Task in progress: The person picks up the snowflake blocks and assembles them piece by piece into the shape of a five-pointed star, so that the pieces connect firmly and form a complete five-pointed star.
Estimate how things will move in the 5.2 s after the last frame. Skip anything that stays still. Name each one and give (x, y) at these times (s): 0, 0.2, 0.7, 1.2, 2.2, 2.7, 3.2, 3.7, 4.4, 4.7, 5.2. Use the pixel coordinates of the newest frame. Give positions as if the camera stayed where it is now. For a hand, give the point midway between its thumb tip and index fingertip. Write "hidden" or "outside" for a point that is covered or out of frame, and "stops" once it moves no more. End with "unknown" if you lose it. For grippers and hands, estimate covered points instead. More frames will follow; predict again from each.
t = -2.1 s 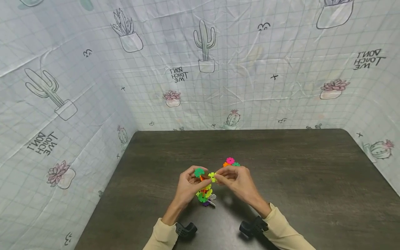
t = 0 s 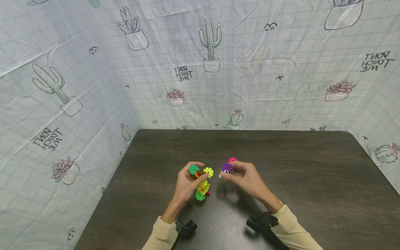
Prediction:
multicolored snowflake block assembly: (201, 183) (204, 184) (206, 185) (205, 185) (205, 186) (205, 186) (206, 186) (204, 185) (208, 194) (194, 188) (194, 185)
purple and white snowflake block cluster: (226, 169) (227, 167) (225, 167) (224, 169) (223, 171) (224, 171) (225, 171) (221, 170) (213, 175) (196, 165) (192, 162)
left hand: (213, 170) (217, 172) (219, 174) (218, 175) (219, 176) (219, 176) (220, 176) (219, 175) (217, 175) (202, 165) (201, 166)
right hand: (228, 173) (229, 170) (228, 170) (226, 171) (226, 173) (226, 174) (227, 173) (232, 170) (227, 173) (224, 177) (244, 164)

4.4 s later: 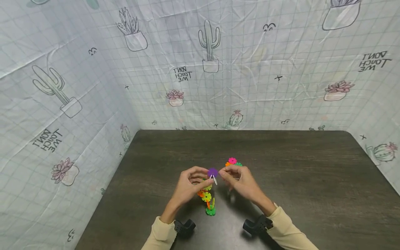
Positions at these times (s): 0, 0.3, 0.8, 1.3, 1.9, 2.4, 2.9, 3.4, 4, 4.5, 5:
multicolored snowflake block assembly: (208, 194) (194, 188) (194, 185) (196, 186) (201, 188) (208, 187) (210, 186) stops
purple and white snowflake block cluster: (212, 175) (195, 165) (191, 163) (194, 166) (198, 168) (201, 170) (200, 170) (201, 171) stops
green snowflake block: (239, 165) (239, 165) (238, 166) (236, 171) (221, 169) (214, 172) stops
left hand: (217, 175) (202, 166) (200, 166) (205, 169) (209, 171) (211, 171) (211, 171) (212, 173) stops
right hand: (226, 173) (224, 177) (244, 164) (243, 172) (229, 171) (223, 175) stops

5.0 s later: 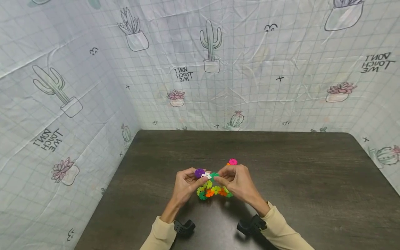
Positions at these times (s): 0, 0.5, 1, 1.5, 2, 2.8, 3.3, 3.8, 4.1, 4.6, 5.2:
multicolored snowflake block assembly: (212, 188) (213, 188) (214, 188) (202, 187) (187, 181) (199, 185) (202, 188) stops
purple and white snowflake block cluster: (201, 174) (202, 174) (202, 174) (190, 168) (175, 162) (186, 169) (190, 171) stops
green snowflake block: (214, 176) (214, 176) (214, 175) (204, 173) (186, 165) (198, 170) (202, 174) stops
yellow and pink snowflake block cluster: hidden hidden hidden hidden (207, 186) (223, 178) (216, 166) stops
left hand: (213, 177) (213, 177) (213, 176) (206, 168) (189, 158) (203, 168) (208, 170) stops
right hand: (222, 179) (222, 178) (222, 177) (219, 173) (213, 186) (226, 178) (220, 168) stops

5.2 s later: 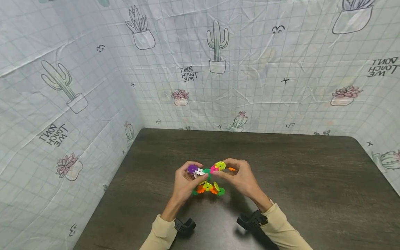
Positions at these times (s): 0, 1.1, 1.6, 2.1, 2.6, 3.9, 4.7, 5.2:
purple and white snowflake block cluster: (194, 170) (193, 169) (194, 176) (191, 180) hidden (194, 188) (198, 190) (198, 191)
green snowflake block: (207, 172) (206, 169) (205, 175) (206, 184) (204, 182) (203, 181) (206, 181) (207, 182)
yellow and pink snowflake block cluster: (218, 167) (216, 165) (215, 169) (211, 171) (209, 169) (204, 167) stops
pink snowflake block: (236, 163) (236, 163) (236, 163) (236, 163) (236, 163) (242, 171) (223, 172) (220, 175)
right hand: (222, 171) (223, 166) (226, 167) (235, 163) (243, 169) (248, 171) (229, 173) (226, 175)

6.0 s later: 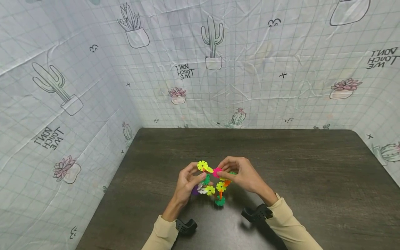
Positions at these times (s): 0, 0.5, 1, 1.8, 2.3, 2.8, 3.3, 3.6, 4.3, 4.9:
multicolored snowflake block assembly: (213, 185) (211, 183) (211, 184) (206, 182) (193, 176) (196, 177) (198, 178) (200, 179) (205, 180) (204, 179)
purple and white snowflake block cluster: (198, 190) (199, 187) (198, 188) (195, 188) (180, 182) (183, 183) (186, 184) (188, 185) (192, 187) (192, 186)
green snowflake block: (207, 180) (205, 180) (204, 181) (191, 178) (182, 176) (186, 177) (189, 177) (191, 178) hidden hidden
yellow and pink snowflake block cluster: (203, 167) (201, 167) (200, 168) (196, 166) (178, 159) (181, 160) (184, 161) (187, 162) (192, 164) (191, 163)
pink snowflake block: (217, 172) (215, 171) (213, 172) (208, 170) (191, 162) (194, 164) (197, 166) (200, 167) (205, 168) (203, 167)
orange, yellow and green snowflake block cluster: hidden hidden hidden hidden hidden (209, 176) (212, 171) (222, 159) (217, 157) (215, 160)
left hand: (213, 170) (213, 170) (212, 171) (210, 169) (194, 160) (197, 161) (200, 163) (203, 164) stops
right hand: (224, 172) (221, 172) (220, 172) (219, 167) (216, 169) (211, 179) (218, 172) (226, 161) (220, 161) (218, 164)

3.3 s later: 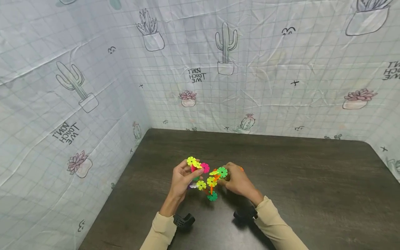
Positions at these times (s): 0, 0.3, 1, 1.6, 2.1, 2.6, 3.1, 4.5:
multicolored snowflake block assembly: (206, 181) (208, 182) (212, 183) (212, 182) (211, 182) (212, 182) (211, 181) (214, 191)
purple and white snowflake block cluster: (193, 185) (195, 187) (199, 189) (199, 188) (198, 189) (200, 189) (199, 188) (205, 206)
green snowflake block: (196, 179) (198, 180) hidden hidden hidden hidden hidden (205, 195)
yellow and pink snowflake block cluster: (193, 162) (195, 164) (200, 166) (199, 165) (198, 166) (199, 166) (198, 165) (198, 183)
pink snowflake block: (205, 168) (208, 169) (213, 171) (211, 170) (210, 170) (211, 171) (210, 169) (208, 180)
orange, yellow and green snowflake block cluster: (219, 174) (230, 162) (226, 161) (223, 164) (222, 164) (222, 165) (221, 165) (216, 173)
left hand: (208, 165) (211, 167) (215, 170) (213, 169) (212, 171) (213, 170) (214, 168) (221, 177)
right hand: (226, 176) (234, 165) (229, 164) (226, 167) (224, 168) (224, 169) (230, 163) (245, 169)

